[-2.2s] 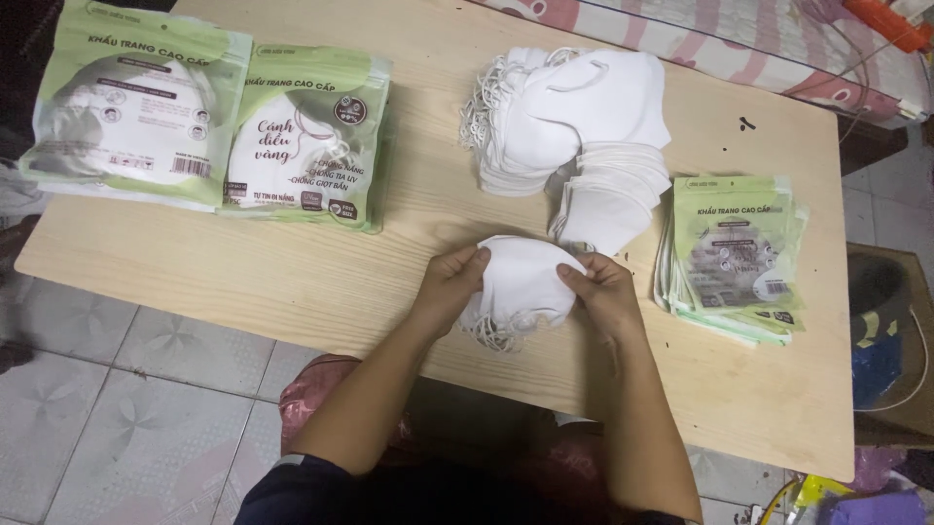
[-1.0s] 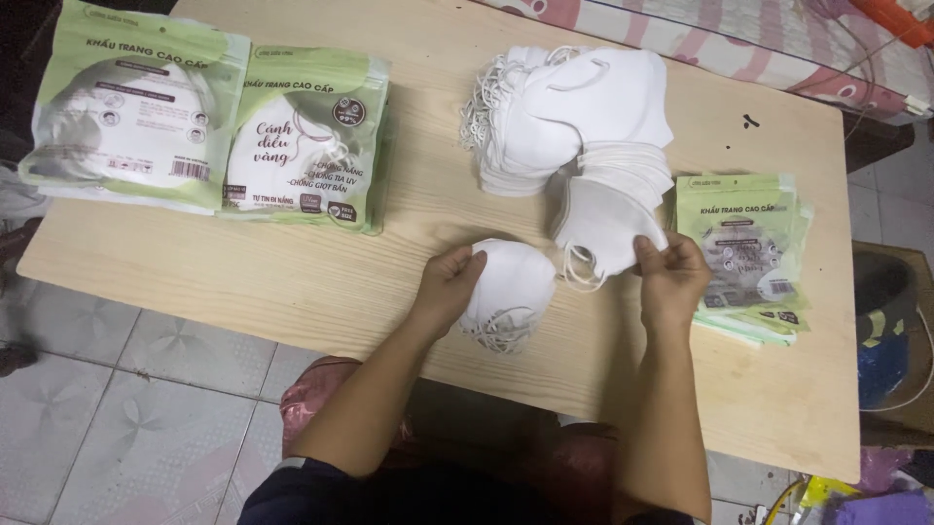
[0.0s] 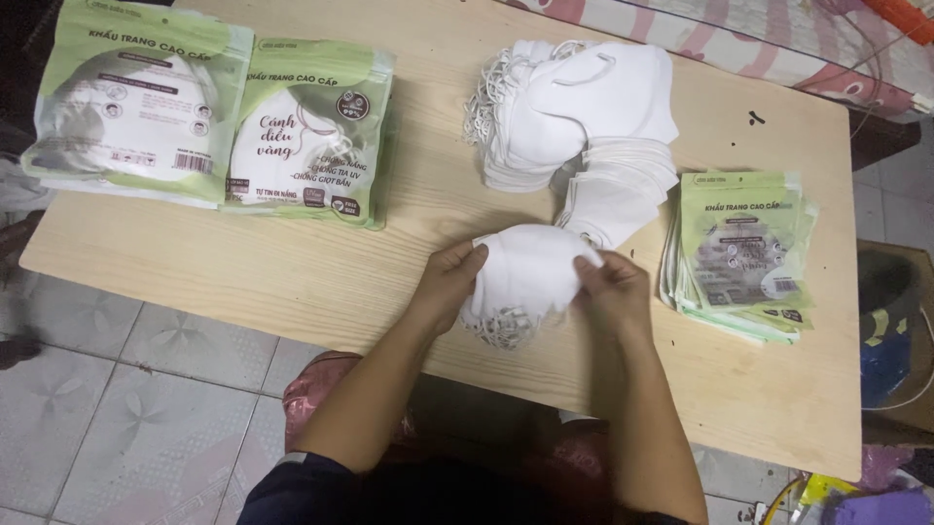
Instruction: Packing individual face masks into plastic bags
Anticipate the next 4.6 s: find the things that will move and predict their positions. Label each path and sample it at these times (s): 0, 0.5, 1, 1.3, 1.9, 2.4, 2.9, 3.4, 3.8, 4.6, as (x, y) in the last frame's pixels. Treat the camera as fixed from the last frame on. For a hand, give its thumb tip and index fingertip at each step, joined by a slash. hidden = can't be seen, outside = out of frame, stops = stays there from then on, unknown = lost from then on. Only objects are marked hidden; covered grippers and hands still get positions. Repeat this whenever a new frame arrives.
white folded face mask: hidden hidden (604, 209) (603, 212) (589, 248) hidden hidden hidden hidden hidden
white folded face mask: hidden hidden hidden hidden hidden (602, 207) (603, 215) (588, 252) (546, 270) (506, 246)
left hand: (484, 248)/(497, 247) (488, 250)/(500, 248) (489, 251)/(499, 246) (486, 258)/(496, 253) (489, 262)/(500, 255) (492, 253)/(503, 256) (491, 251)/(494, 249) (476, 248)/(489, 248) (479, 246)/(495, 245) (462, 232)/(478, 227)
right hand: (583, 258)/(583, 258) (573, 262)/(577, 268) (602, 241)/(613, 231) (616, 232)/(668, 208) (624, 243)/(631, 245) (593, 246)/(602, 236) (631, 225)/(649, 215) (618, 250)/(624, 245) (587, 260)/(593, 255) (553, 271)/(566, 252)

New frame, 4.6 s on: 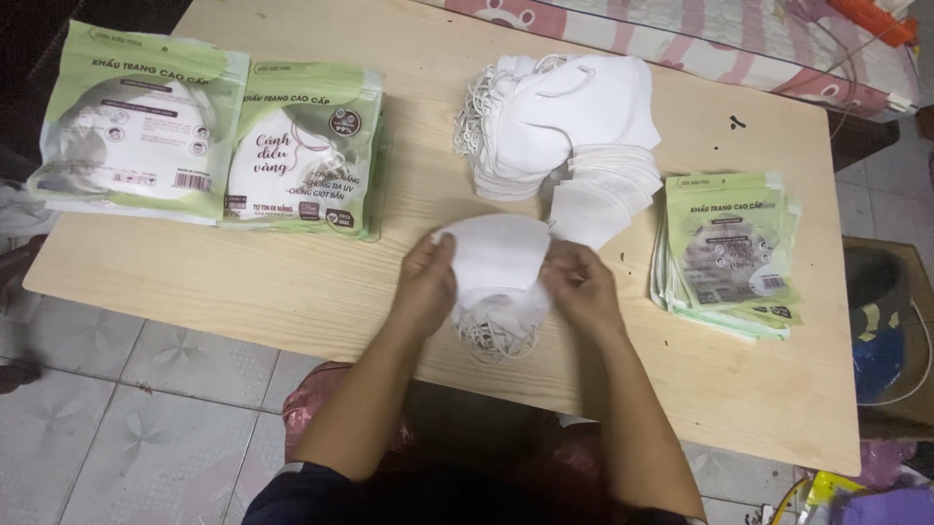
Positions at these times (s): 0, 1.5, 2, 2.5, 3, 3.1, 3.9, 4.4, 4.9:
small stack of white face masks: (499, 286) (498, 277) (513, 294) (506, 288) (496, 279) (492, 284) (494, 292) (515, 306) (513, 298)
white folded face mask: hidden hidden (595, 250) (582, 251) (580, 288) (555, 295) hidden hidden hidden
white folded face mask: hidden hidden hidden hidden hidden hidden (547, 279) (521, 306) hidden
left hand: (453, 241)/(468, 236) (471, 251)/(491, 251) (487, 263)/(504, 265) (476, 257)/(492, 255) (468, 250)/(484, 248) (476, 250)/(492, 251) (480, 262)/(496, 264) (491, 266)/(505, 268) (488, 266)/(500, 266)
right hand: (542, 277)/(555, 258) (572, 270)/(580, 261) (517, 282)/(528, 279) (589, 263)/(615, 233) (597, 271)/(609, 254) (573, 275)/(582, 258) (574, 267)/(578, 258) (530, 286)/(536, 278) (588, 260)/(616, 233)

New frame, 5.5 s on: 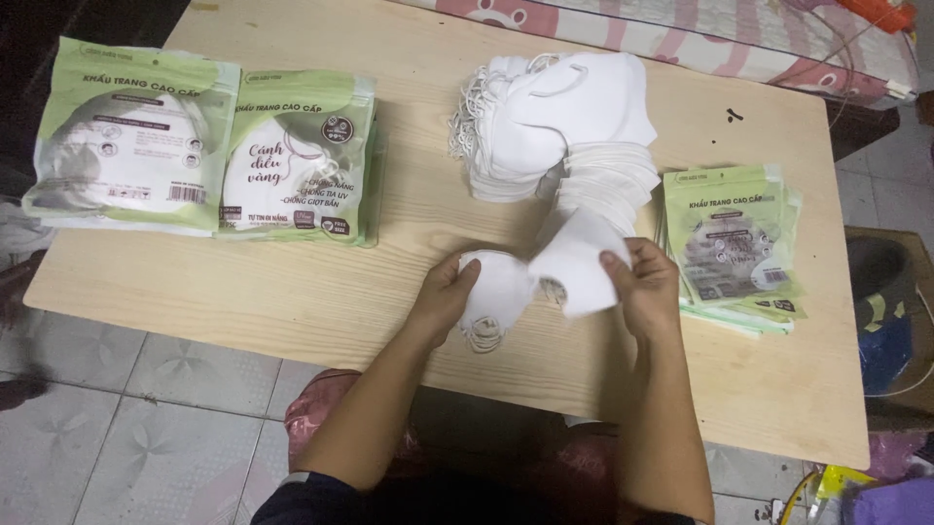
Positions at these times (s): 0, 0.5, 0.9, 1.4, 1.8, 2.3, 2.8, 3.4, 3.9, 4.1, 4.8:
white folded face mask: (581, 265) (514, 302) hidden hidden hidden hidden hidden hidden hidden hidden hidden
white folded face mask: hidden (586, 242) (586, 242) (577, 250) (553, 288) (529, 292) hidden hidden hidden hidden hidden
white folded face mask: hidden hidden hidden hidden hidden hidden (590, 244) (580, 246) (597, 237) (556, 281) hidden
right hand: (602, 252)/(609, 248) (522, 288)/(525, 280) (582, 248)/(622, 215) (608, 246)/(621, 239) (580, 266)/(586, 262) (557, 273)/(561, 268) (531, 276)/(537, 271) (602, 257)/(625, 239) (636, 244)/(642, 239) (572, 263)/(577, 258) (582, 251)/(600, 232)

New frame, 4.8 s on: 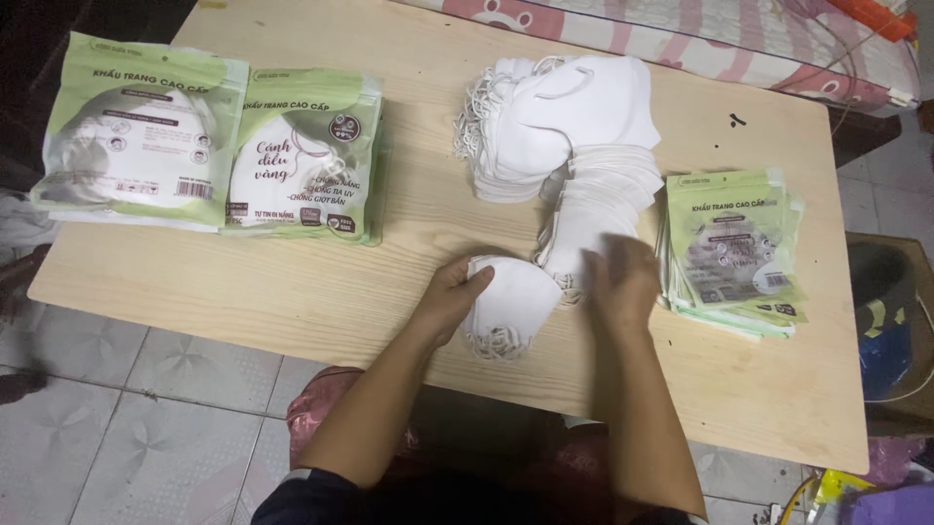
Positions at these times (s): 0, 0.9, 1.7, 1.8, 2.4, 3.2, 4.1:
small stack of white face masks: (512, 300) (501, 297) (497, 298) (500, 298) (514, 297) (511, 312) (533, 281)
white folded face mask: (587, 238) (577, 279) hidden hidden hidden hidden hidden
white folded face mask: hidden hidden (561, 259) (574, 264) (525, 289) hidden hidden
left hand: (491, 268)/(498, 263) (484, 265)/(493, 258) (487, 264)/(494, 261) (487, 261)/(495, 258) (497, 264)/(506, 268) (495, 286)/(511, 262) (482, 254)/(457, 227)
right hand: (587, 254)/(605, 234) (596, 257)/(602, 255) (588, 244)/(582, 247) (596, 253)/(592, 256) (536, 275)/(540, 286) (592, 255)/(603, 246) (556, 283)/(568, 267)

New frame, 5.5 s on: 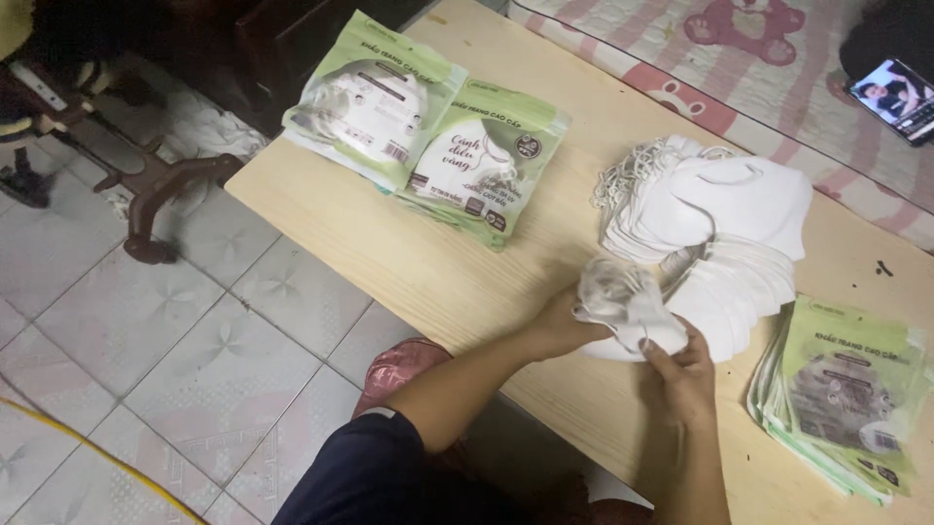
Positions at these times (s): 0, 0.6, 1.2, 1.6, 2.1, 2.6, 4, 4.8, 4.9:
small stack of white face masks: (628, 309) (616, 364) (592, 354) (597, 353) (596, 355) (603, 353) stops
left hand: (621, 328)/(608, 282) (628, 310)/(610, 293) (604, 299)/(624, 325) (596, 294)/(615, 324) (593, 299)/(615, 327) (600, 291)/(619, 317) (600, 292)/(613, 312) (604, 289)/(618, 313) (605, 292)/(621, 316)
right hand: (642, 342)/(666, 322) (629, 353)/(641, 336) (637, 364)/(630, 339) (631, 360)/(640, 329) (619, 363)/(628, 344) (632, 358)/(643, 325) (614, 361)/(624, 336) (618, 358)/(626, 334) (622, 360)/(628, 336)

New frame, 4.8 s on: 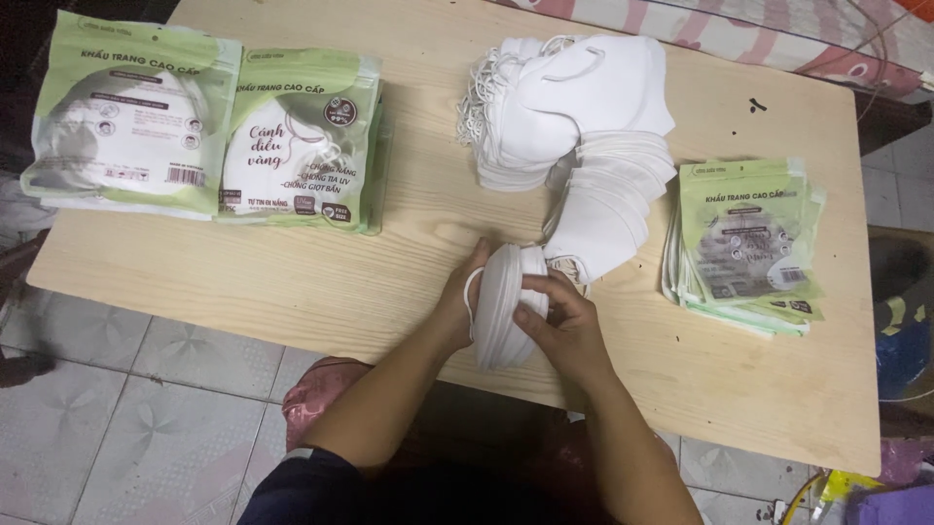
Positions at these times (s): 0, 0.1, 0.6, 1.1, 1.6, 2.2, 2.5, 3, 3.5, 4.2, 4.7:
small stack of white face masks: (508, 306) (507, 306) (509, 308) (509, 310) (509, 309) (509, 307) (509, 309) (509, 308) (510, 309) (509, 311) (532, 269)
left hand: (486, 238)/(515, 253) (489, 241)/(519, 255) (489, 241)/(511, 253) (494, 242)/(515, 253) (492, 242)/(516, 250) (487, 242)/(513, 253) (492, 244)/(516, 254) (487, 241)/(507, 250) (486, 247)/(506, 254) (506, 253)/(488, 247) (510, 299)/(512, 273)
right hand: (515, 309)/(517, 280) (520, 308)/(521, 280) (531, 305)/(530, 278) (528, 302)/(528, 276) (524, 308)/(528, 275) (530, 301)/(522, 279) (516, 309)/(522, 279) (529, 306)/(525, 277) (526, 304)/(531, 262) (526, 309)/(540, 265) (560, 299)/(584, 246)

